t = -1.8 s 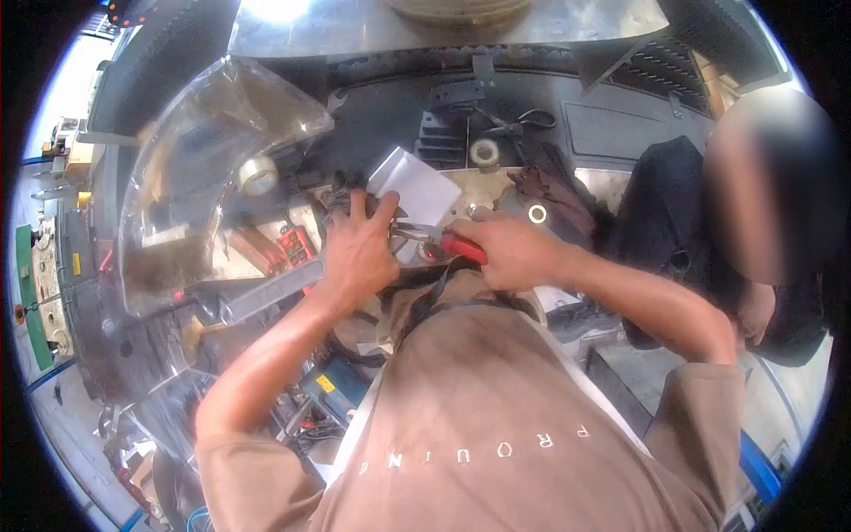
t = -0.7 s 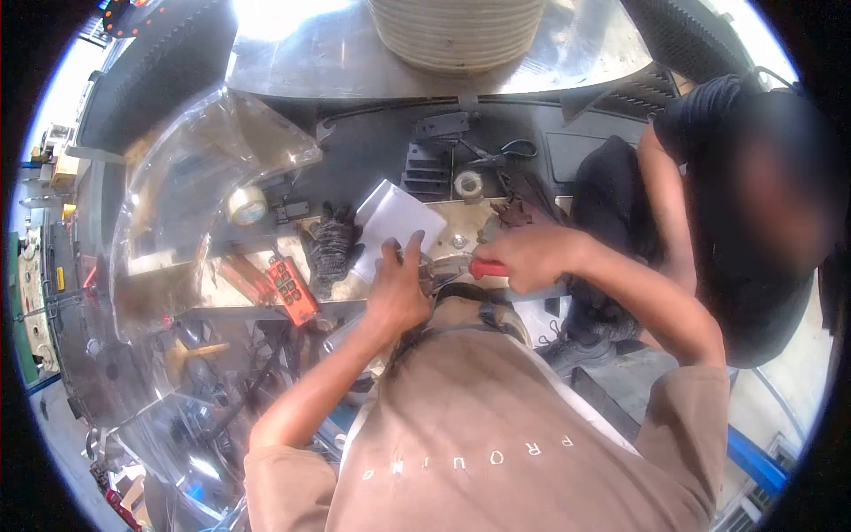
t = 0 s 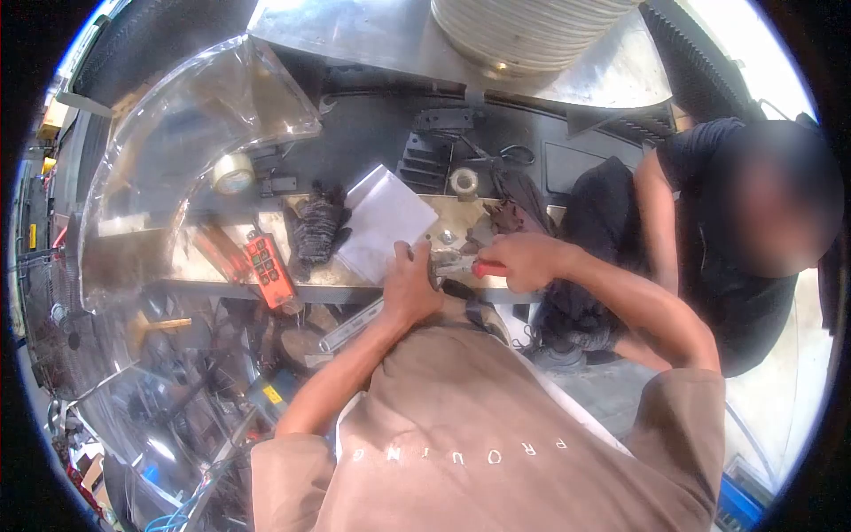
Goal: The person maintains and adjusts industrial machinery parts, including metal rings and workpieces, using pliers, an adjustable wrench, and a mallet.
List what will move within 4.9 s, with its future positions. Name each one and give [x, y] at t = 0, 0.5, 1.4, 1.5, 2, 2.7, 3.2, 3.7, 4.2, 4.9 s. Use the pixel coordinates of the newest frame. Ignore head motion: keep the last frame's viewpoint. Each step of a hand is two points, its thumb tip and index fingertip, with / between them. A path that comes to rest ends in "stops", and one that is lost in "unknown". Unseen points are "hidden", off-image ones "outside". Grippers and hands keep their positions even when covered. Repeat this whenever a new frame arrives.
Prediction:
red-handled pliers: [473, 266] [476, 264] [472, 250] [474, 255] [487, 265] [487, 269] [487, 274] [505, 247] [497, 256] [446, 252]
silver adjustable wrench: [372, 314] [365, 314] [368, 310] [369, 309] [370, 307] [371, 301] [374, 303] [357, 271] [343, 244] [410, 161]
dark knit work glove: [318, 226] [318, 226] [318, 226] [318, 226] [318, 226] [318, 226] [318, 226] [318, 226] [318, 226] [349, 209]
left hand: [434, 287]/[425, 245] [437, 289]/[430, 245] [435, 276]/[419, 232] [434, 281]/[423, 235] [464, 299]/[439, 247] [450, 288]/[435, 242] [448, 286]/[442, 249] [415, 248]/[399, 215] [413, 180]/[392, 145] [329, 217]/[336, 209]
right hand: [514, 283]/[491, 272] [505, 276]/[489, 265] [504, 267]/[487, 254] [502, 269]/[487, 259] [523, 282]/[500, 273] [520, 284]/[498, 274] [519, 296]/[497, 274] [523, 272]/[513, 253] [498, 287]/[493, 260] [462, 287]/[447, 260]

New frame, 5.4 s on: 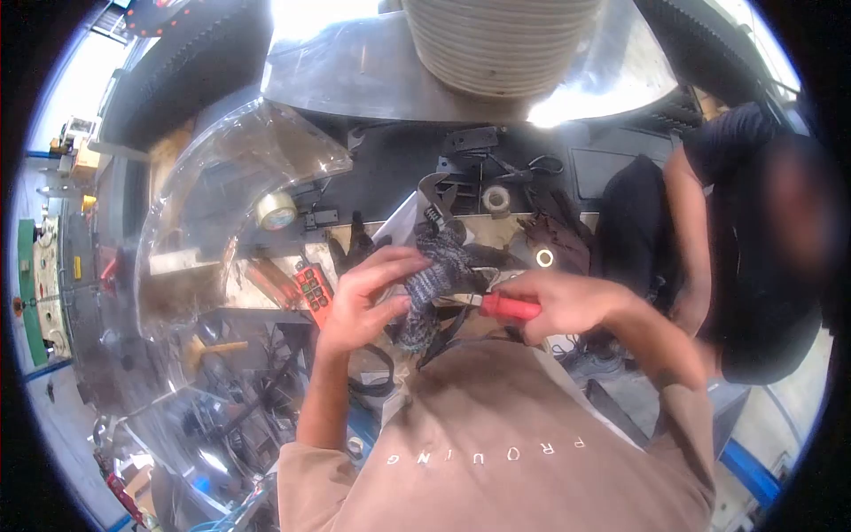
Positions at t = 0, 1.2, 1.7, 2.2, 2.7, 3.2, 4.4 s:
red-handled pliers: [489, 305] [483, 252] [462, 280] [457, 281] [440, 312] [438, 280] [410, 289]
dark knit work glove: [439, 273] [411, 266] [396, 250] [388, 250] [391, 285] [411, 235] hidden
small metal nozzle with copper tip: hidden [403, 253] [396, 266] [392, 267] hidden hidden [335, 283]
left hand: [412, 300]/[420, 264] [402, 265]/[425, 240] [378, 272]/[386, 246] [371, 297]/[377, 266] [414, 272]/[386, 259] [393, 260]/[380, 223] unknown
right hand: [532, 343]/[501, 323] [536, 288]/[502, 253] [501, 322]/[484, 286] [491, 316]/[481, 285] [472, 343]/[460, 308] [471, 327]/[445, 274] [441, 309]/[440, 287]

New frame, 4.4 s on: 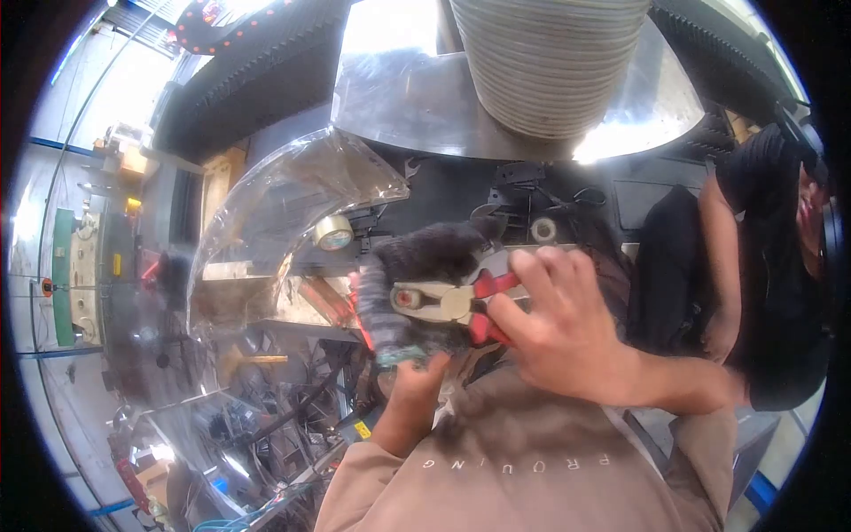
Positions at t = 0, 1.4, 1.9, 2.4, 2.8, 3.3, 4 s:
red-handled pliers: [473, 306] [485, 325] [491, 335] [490, 332] [488, 349] [481, 321] [498, 284]
small metal nozzle with copper tip: [407, 298] [411, 315] [410, 337] [411, 318] [411, 341] [416, 309] hidden
right hand: [500, 325]/[500, 305] [516, 350]/[515, 333] [517, 347]/[519, 339] [528, 368]/[521, 343] [517, 372]/[511, 347] [512, 343]/[507, 321] [521, 322]/[513, 287]

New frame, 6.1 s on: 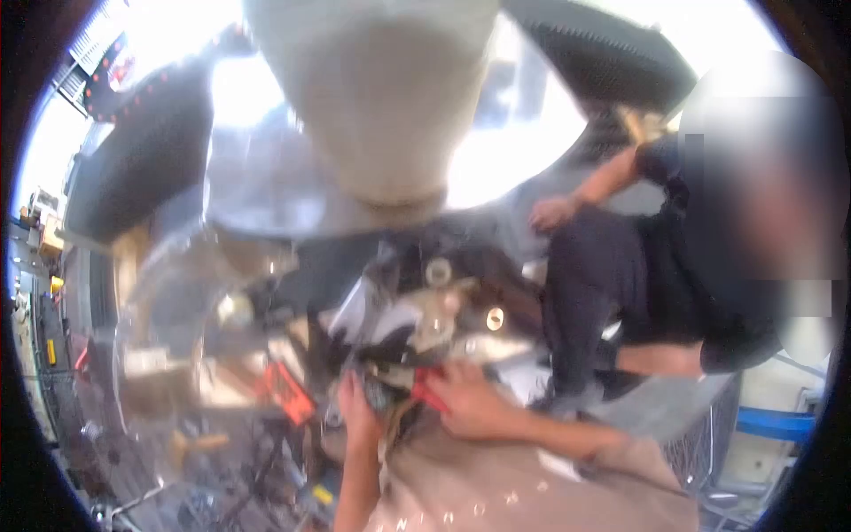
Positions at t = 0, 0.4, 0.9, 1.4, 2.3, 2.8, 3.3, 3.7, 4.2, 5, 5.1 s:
red-handled pliers: [416, 382] [422, 377] [432, 395] [477, 368] [492, 355] [447, 355] [437, 356] stops
dark knit work glove: [379, 372] [387, 368] [406, 375] [387, 372] [377, 366] [393, 357] [400, 353] [398, 349] [399, 347] [400, 340] [406, 342]
small metal nozzle with copper tip: hidden hidden hidden hidden [370, 364] [385, 356] [397, 353] hidden hidden hidden hidden
left hand: [350, 370]/[358, 360] [352, 367]/[363, 360] [385, 389]/[386, 370] [366, 375]/[367, 362] [360, 357]/[377, 342] [364, 352]/[393, 332] [379, 361]/[396, 343] [376, 363]/[394, 346] [378, 362]/[383, 340] [383, 353]/[382, 332] [389, 353]/[388, 331]
right hand: [445, 406]/[427, 379] [451, 404]/[437, 379] [461, 421]/[441, 395] [495, 393]/[480, 375] [508, 382]/[495, 361] [487, 379]/[462, 355] [472, 380]/[453, 358] [471, 381]/[452, 360] [469, 379]/[449, 353] [459, 393]/[444, 355] [457, 393]/[445, 354]

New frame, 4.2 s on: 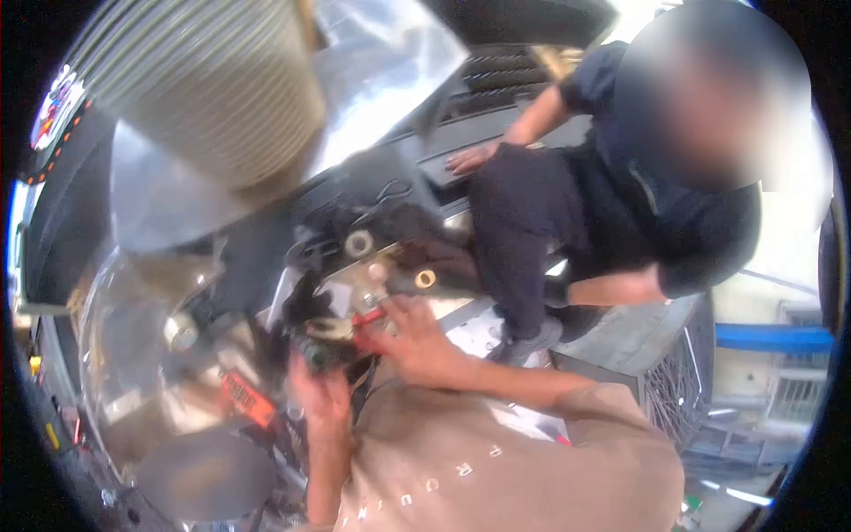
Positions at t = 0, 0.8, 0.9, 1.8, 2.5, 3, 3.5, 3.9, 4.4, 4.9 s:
red-handled pliers: [356, 329] [362, 331] [358, 329] [370, 342] [430, 329] [430, 326] [406, 317] [396, 306] [425, 315] [435, 328]
dark knit work glove: [319, 330] [321, 323] [326, 324] [331, 341] [319, 365] [324, 352] [327, 330] [323, 318] [304, 324] [298, 341]
small metal nozzle with copper tip: hidden hidden hidden hidden [313, 366] hidden hidden hidden hidden [292, 339]
left hand: [302, 350]/[303, 327] [306, 340]/[302, 319] [310, 338]/[307, 317] [313, 352]/[317, 333] [301, 372]/[308, 353] [311, 359]/[320, 338] [312, 332]/[326, 316] [303, 327]/[319, 304] [283, 344]/[297, 322] [275, 350]/[292, 330]
right hand: [395, 349]/[366, 326] [395, 365]/[367, 329] [393, 365]/[367, 328] [402, 367]/[377, 340] [436, 343]/[444, 340] [434, 342]/[440, 337] [420, 342]/[404, 328] [412, 349]/[383, 310] [443, 346]/[422, 316] [450, 347]/[442, 336]

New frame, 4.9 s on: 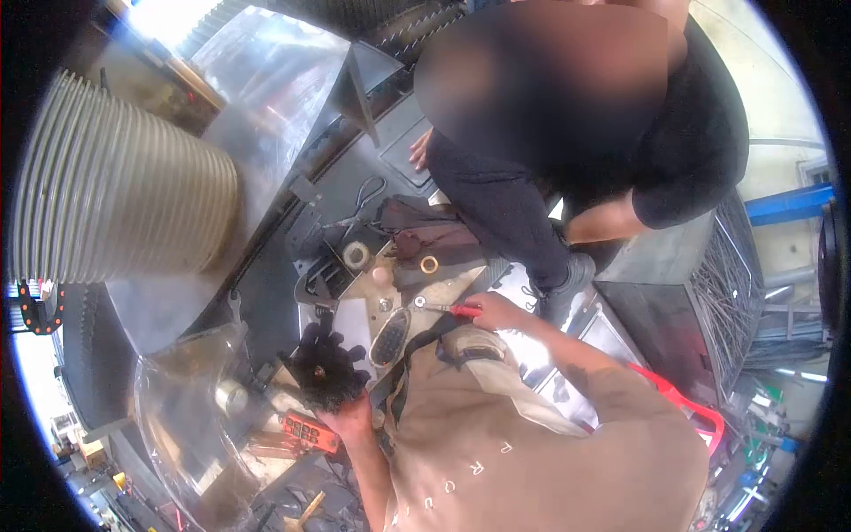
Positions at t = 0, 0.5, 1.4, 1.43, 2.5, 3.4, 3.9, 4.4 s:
red-handled pliers: [453, 310] [442, 285] [418, 285] [419, 284] [441, 285] stops
dark knit work glove: [326, 370] [333, 358] [331, 363] [331, 362] [352, 351] [356, 344] stops
small metal nozzle with copper tip: [319, 370] [326, 361] [323, 364] [324, 365] [342, 351] [345, 345] stops
white ceramic ring: [420, 302] [420, 302] hidden hidden [489, 162] [503, 168] [488, 182] [439, 202]
left hand: [308, 386]/[316, 362] [318, 372]/[327, 349] [316, 369]/[325, 343] [318, 369]/[327, 342] [330, 358]/[342, 332] [336, 351]/[346, 325] [338, 353]/[349, 326] [335, 355]/[342, 327]
right hand: [474, 323]/[464, 314] [459, 301]/[451, 284] [425, 307]/[420, 301] [425, 307]/[422, 301] [519, 168]/[488, 142] [528, 173]/[501, 149] [487, 205]/[501, 157] [443, 217]/[442, 196]

